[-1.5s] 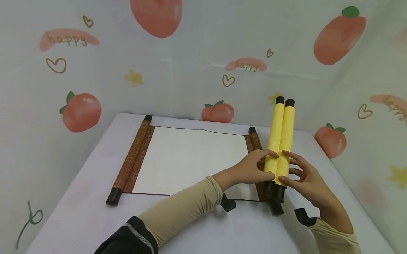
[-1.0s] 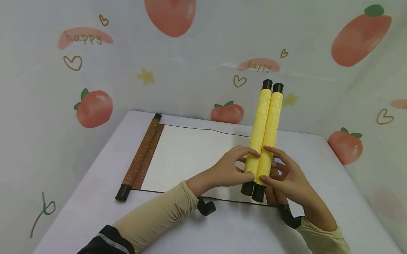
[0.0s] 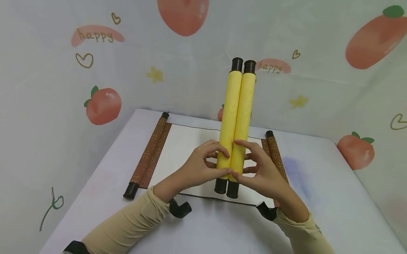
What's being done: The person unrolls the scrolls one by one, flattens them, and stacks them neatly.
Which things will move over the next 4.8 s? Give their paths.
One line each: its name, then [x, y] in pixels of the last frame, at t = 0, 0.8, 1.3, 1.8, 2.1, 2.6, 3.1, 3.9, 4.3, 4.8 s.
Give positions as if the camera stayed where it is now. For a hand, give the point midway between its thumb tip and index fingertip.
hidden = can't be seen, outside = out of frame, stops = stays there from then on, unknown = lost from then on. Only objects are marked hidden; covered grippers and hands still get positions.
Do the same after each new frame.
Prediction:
yellow scroll with black end caps: [236, 126] [237, 129] [237, 131] [233, 136] [234, 135] stops
left hand: [228, 166] [220, 162] [219, 161] [215, 162] [209, 158] [209, 159] [205, 159] [202, 153] [202, 151] [198, 147]
right hand: [231, 160] [243, 158] [243, 162] [240, 162] [241, 162] [243, 159] [245, 158] [249, 158] [249, 159] [253, 157]

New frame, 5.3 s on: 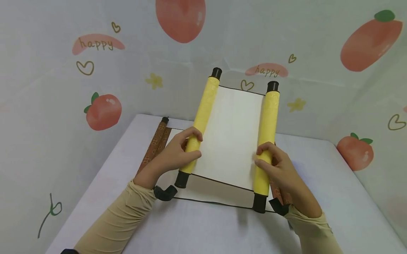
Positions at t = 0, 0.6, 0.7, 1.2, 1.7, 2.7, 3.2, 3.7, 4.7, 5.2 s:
yellow scroll with black end caps: [233, 135] [234, 134] [234, 134] [234, 136] [234, 134] [235, 133] [235, 133] [235, 134] [239, 133] [240, 131]
left hand: [198, 148] [197, 148] [197, 147] [196, 144] [194, 138] [190, 136] [191, 139] [189, 135] [186, 132] [183, 128]
right hand: [255, 157] [259, 155] [260, 154] [263, 152] [269, 149] [274, 150] [272, 151] [276, 150] [283, 148] [288, 147]

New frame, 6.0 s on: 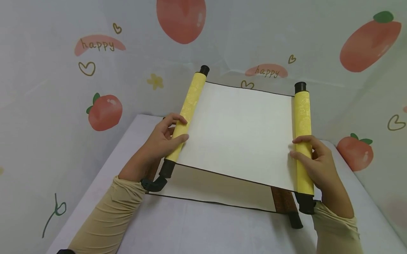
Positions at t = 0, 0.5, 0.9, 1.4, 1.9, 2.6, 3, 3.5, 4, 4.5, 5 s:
left hand: [184, 130] [181, 128] [181, 129] [177, 127] [176, 127] [173, 124] [171, 124] [169, 125] [168, 124] [167, 123] [161, 118]
right hand: [293, 146] [297, 143] [297, 143] [302, 142] [298, 146] [304, 143] [306, 144] [304, 144] [307, 143] [309, 143] [317, 143]

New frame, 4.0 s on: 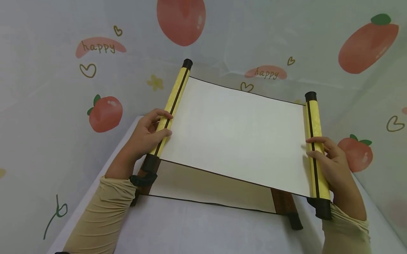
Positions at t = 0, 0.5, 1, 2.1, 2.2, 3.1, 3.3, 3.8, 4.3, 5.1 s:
yellow scroll with black end caps: [240, 133] [241, 134] [240, 134] [241, 136] [241, 136] [241, 139] [241, 139] [241, 138] [244, 140] [244, 152]
left hand: [168, 125] [168, 124] [161, 119] [156, 119] [155, 119] [155, 120] [157, 123] [156, 122] [156, 123] [163, 134]
right hand: [307, 144] [309, 144] [317, 144] [324, 145] [323, 145] [326, 146] [325, 147] [325, 148] [329, 148] [319, 160]

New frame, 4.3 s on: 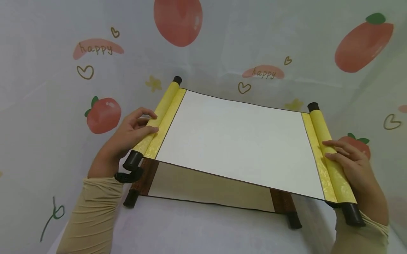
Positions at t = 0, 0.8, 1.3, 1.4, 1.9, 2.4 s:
yellow scroll with black end caps: [241, 140] [241, 151] [234, 159] [233, 161] [229, 167] [225, 169]
left hand: [154, 123] [161, 135] [160, 147] [160, 149] [158, 158] [156, 165]
right hand: [326, 147] [317, 158] [302, 165] [300, 166] [292, 168] [287, 169]

